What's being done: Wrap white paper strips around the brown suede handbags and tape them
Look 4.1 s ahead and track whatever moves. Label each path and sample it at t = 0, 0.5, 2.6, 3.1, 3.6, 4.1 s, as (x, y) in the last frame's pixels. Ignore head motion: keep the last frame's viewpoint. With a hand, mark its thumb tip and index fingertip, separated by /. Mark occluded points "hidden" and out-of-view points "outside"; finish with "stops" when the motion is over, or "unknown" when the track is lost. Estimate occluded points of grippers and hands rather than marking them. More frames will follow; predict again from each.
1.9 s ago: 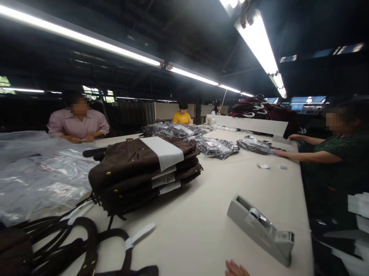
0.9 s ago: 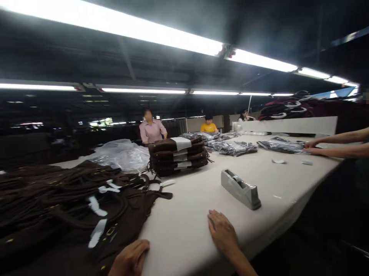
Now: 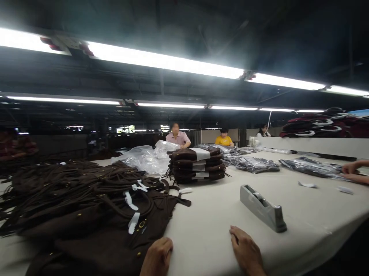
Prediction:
brown suede handbag: hidden hidden (84, 198) (88, 192) (122, 192) (167, 219)
left hand: (165, 249)/(171, 254) (143, 259)/(148, 239) (128, 184)/(127, 178) (129, 188)/(125, 188) (165, 214)/(161, 222) (181, 143)/(169, 146)

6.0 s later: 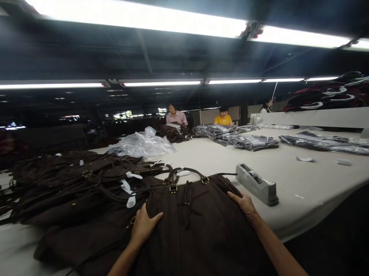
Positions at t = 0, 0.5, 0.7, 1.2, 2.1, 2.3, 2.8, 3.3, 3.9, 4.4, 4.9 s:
brown suede handbag: (196, 230) (196, 228) (198, 227) (195, 227) (188, 235) (182, 239) (172, 243) (175, 243) (172, 244) (172, 244) (175, 241)
left hand: (158, 212)/(144, 204) (158, 224)/(153, 212) (157, 228)/(154, 218) (156, 224)/(146, 210) (154, 216)/(147, 205) stops
right hand: (229, 192)/(228, 192) (221, 192)/(220, 186) (197, 186)/(199, 187) (191, 190)/(191, 186) (189, 213)/(192, 209) (190, 211)/(191, 210) (188, 207)/(188, 209) (178, 207)/(177, 208) (188, 213)/(189, 206) (185, 212)/(186, 210) (181, 207)/(175, 203)

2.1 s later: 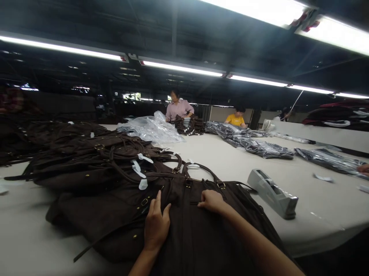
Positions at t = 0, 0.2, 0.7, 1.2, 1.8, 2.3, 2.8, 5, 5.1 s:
brown suede handbag: (205, 230) (202, 233) (198, 233) (199, 235) (197, 234) (197, 234) (199, 233) (210, 210) (211, 210)
right hand: (200, 206)/(203, 204) (201, 205)/(202, 204) (199, 201)/(199, 202) (188, 198)/(187, 199) (198, 206)/(199, 200) (195, 204)/(197, 203) (193, 200)/(186, 194) (275, 208)/(276, 217) (274, 207)/(277, 217)

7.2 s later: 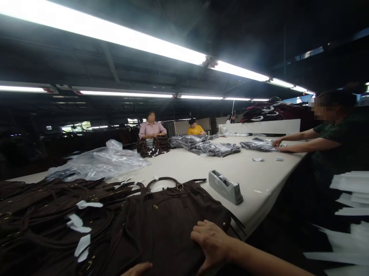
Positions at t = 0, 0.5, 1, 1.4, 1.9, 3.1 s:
brown suede handbag: (172, 227) (170, 227) (165, 230) (162, 223) stops
right hand: outside/(196, 247) outside/(197, 251) (201, 247)/(200, 232) (182, 230)/(189, 216) (167, 244)/(174, 227) (174, 233)/(172, 233)

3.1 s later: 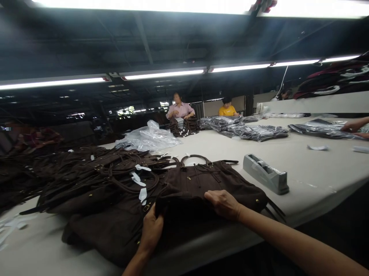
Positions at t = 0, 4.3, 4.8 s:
brown suede handbag: (199, 192) (204, 188) (206, 186)
left hand: (165, 206)/(165, 203) (185, 207)/(187, 212) (189, 199)/(189, 203)
right hand: (209, 203)/(206, 202) (252, 202)/(244, 198) (250, 210)/(240, 197)

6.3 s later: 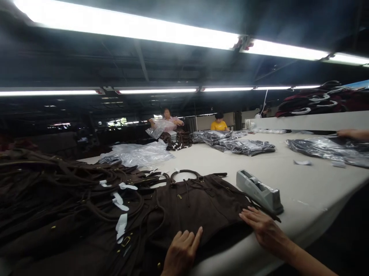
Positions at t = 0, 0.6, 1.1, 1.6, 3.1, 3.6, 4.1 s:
brown suede handbag: (199, 213) (194, 214) (194, 216) (195, 220) (193, 209) stops
left hand: (191, 239)/(202, 226) (189, 246)/(191, 230) (168, 225)/(162, 211) (168, 235)/(165, 217) unknown
right hand: (255, 223)/(238, 217) (221, 211)/(217, 206) (226, 210)/(230, 195) (226, 213)/(231, 200) outside outside (319, 236)/(302, 234)

